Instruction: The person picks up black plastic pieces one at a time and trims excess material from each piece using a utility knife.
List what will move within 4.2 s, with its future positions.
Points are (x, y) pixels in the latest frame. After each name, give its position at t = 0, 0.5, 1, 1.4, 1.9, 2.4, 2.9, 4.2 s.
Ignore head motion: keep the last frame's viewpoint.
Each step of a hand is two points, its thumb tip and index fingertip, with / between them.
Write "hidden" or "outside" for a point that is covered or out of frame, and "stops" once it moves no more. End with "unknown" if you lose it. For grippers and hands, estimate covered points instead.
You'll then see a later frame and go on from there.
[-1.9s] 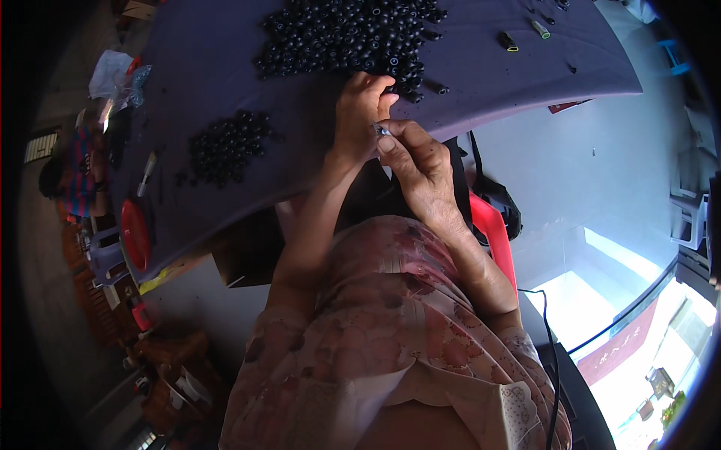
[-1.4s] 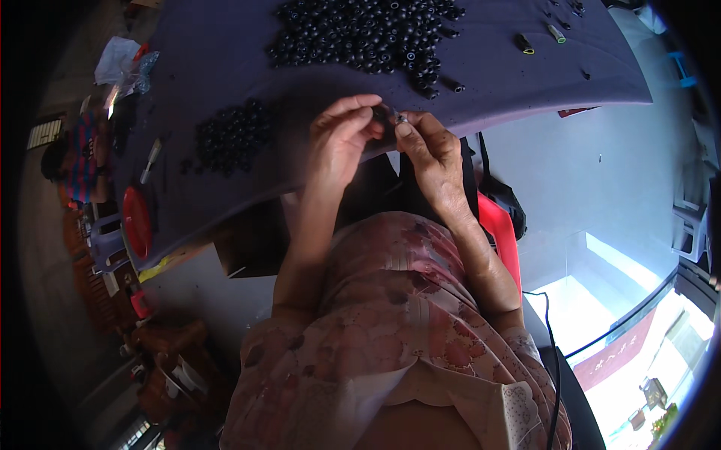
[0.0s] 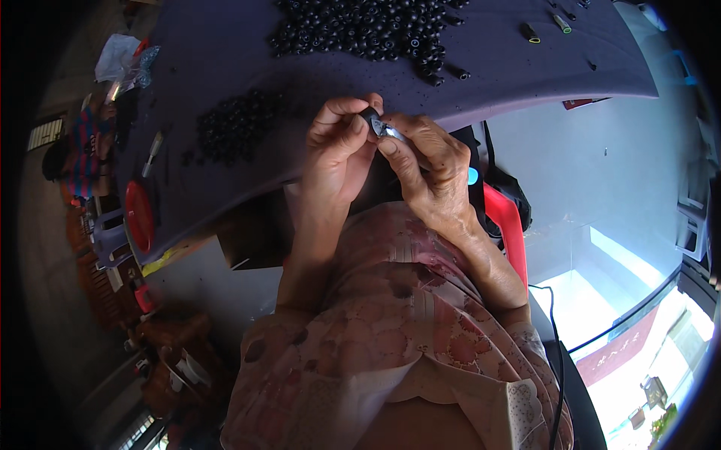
silver utility knife with blue end: (392, 133) (390, 129) (396, 124) (395, 117) (397, 128) (408, 138) (407, 132) (390, 134)
left hand: (360, 125)/(357, 104) (363, 126)/(356, 107) (367, 126)/(362, 111) (363, 124)/(358, 106) (298, 126)/(298, 119) (435, 97)/(441, 80) (428, 81)/(424, 77) (358, 128)/(353, 108)
right hand: (386, 141)/(385, 127) (386, 138)/(383, 126) (390, 133)/(386, 122) (395, 121)/(387, 119) (380, 137)/(383, 132) (386, 149)/(394, 134) stops

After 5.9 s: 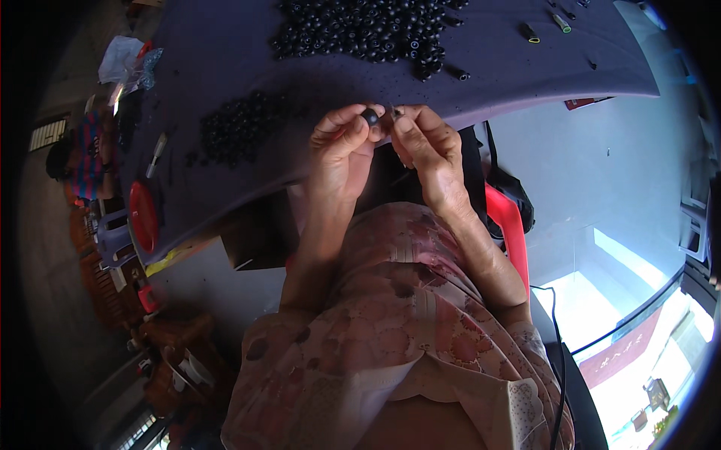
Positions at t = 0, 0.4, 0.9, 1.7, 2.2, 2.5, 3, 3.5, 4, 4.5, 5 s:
silver utility knife with blue end: (398, 115) (401, 128) (422, 118) (434, 117) (424, 127) (400, 127) (382, 153) (375, 166) (375, 163) (375, 165) (373, 155)
small black plastic piece: hidden hidden hidden hidden hidden (325, 100) (351, 136) (348, 149) (347, 147) (346, 153) (351, 146)
left hand: (358, 125)/(355, 110) (322, 130)/(322, 119) (353, 101)/(357, 91) (422, 85)/(421, 76) (301, 86)/(298, 78) (315, 106)/(315, 90) (343, 145)/(337, 125) (357, 165)/(337, 147) (355, 162)/(332, 151) (353, 165)/(332, 156) (352, 156)/(339, 152)
right hand: (401, 117)/(389, 119) (383, 133)/(385, 132) (398, 121)/(401, 120) (410, 118)/(410, 113) (404, 128)/(404, 123) (391, 136)/(389, 119) (376, 161)/(375, 140) (368, 176)/(366, 155) (365, 175)/(363, 155) (363, 175)/(362, 157) (365, 169)/(363, 151)

